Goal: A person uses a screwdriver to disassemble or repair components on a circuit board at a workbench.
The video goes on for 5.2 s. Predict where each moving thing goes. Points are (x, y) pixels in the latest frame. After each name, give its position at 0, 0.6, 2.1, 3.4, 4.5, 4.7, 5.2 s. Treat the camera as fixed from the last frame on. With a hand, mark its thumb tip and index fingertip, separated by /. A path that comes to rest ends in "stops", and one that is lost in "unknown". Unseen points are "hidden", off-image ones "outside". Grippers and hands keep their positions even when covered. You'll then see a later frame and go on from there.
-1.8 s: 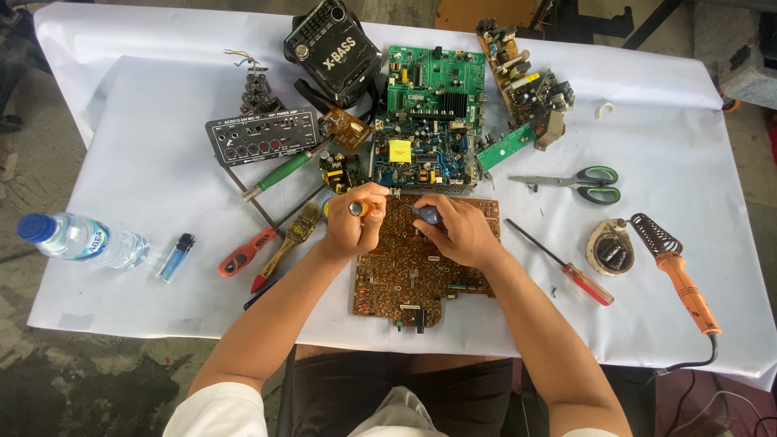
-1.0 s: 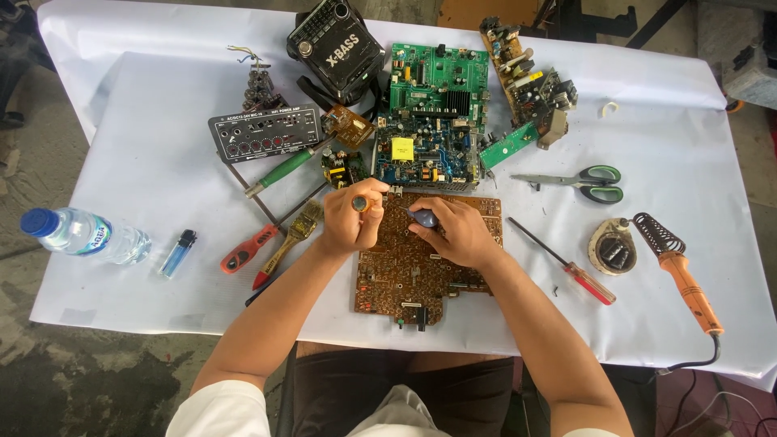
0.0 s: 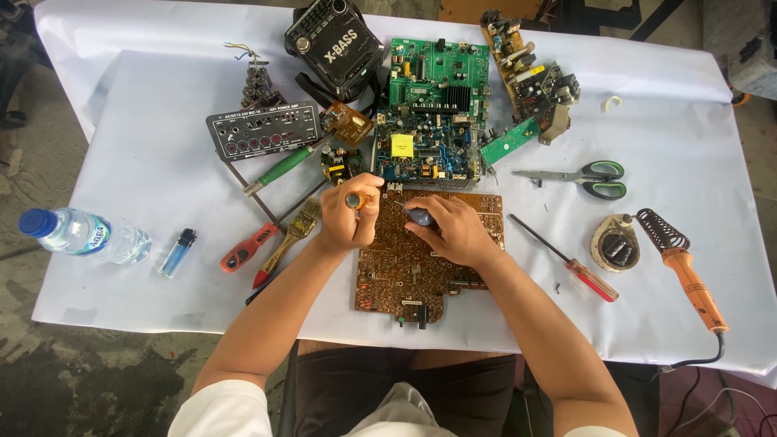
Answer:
orange-handled screwdriver: (356, 202) (359, 204) (361, 211) (374, 208) stops
blue-handled screwdriver: (418, 216) (418, 214) (422, 228) (435, 213) stops
left hand: (371, 203)/(383, 182) (374, 207)/(387, 186) (376, 220)/(391, 199) (387, 212)/(398, 190) stops
right hand: (408, 224)/(407, 205) (408, 221)/(406, 203) (412, 238)/(410, 221) (425, 220)/(423, 205) (431, 216)/(429, 203) stops

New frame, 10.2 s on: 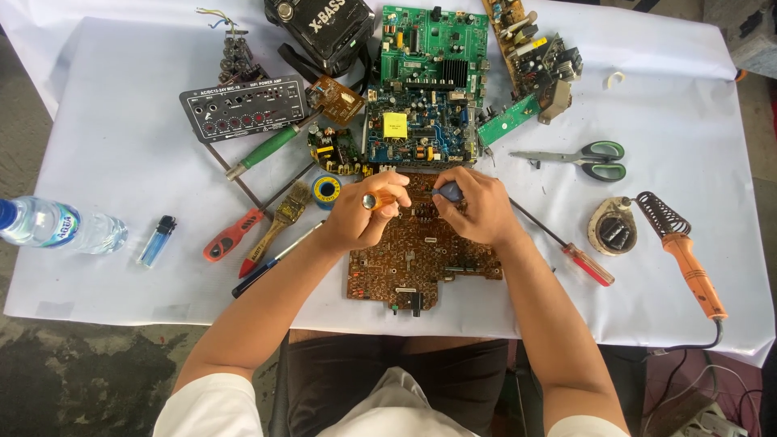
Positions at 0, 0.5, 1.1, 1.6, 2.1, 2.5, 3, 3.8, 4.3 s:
blue-handled screwdriver: (449, 192) (451, 190) (448, 192) (458, 189) (468, 184) stops
left hand: (389, 206)/(404, 181) (390, 208)/(404, 180) (389, 207)/(403, 180) (394, 212)/(409, 184) (405, 217)/(416, 186) stops
right hand: (439, 198)/(437, 186) (441, 197)/(440, 184) (439, 198)/(437, 186) (447, 196)/(446, 184) (454, 191)/(455, 182) stops

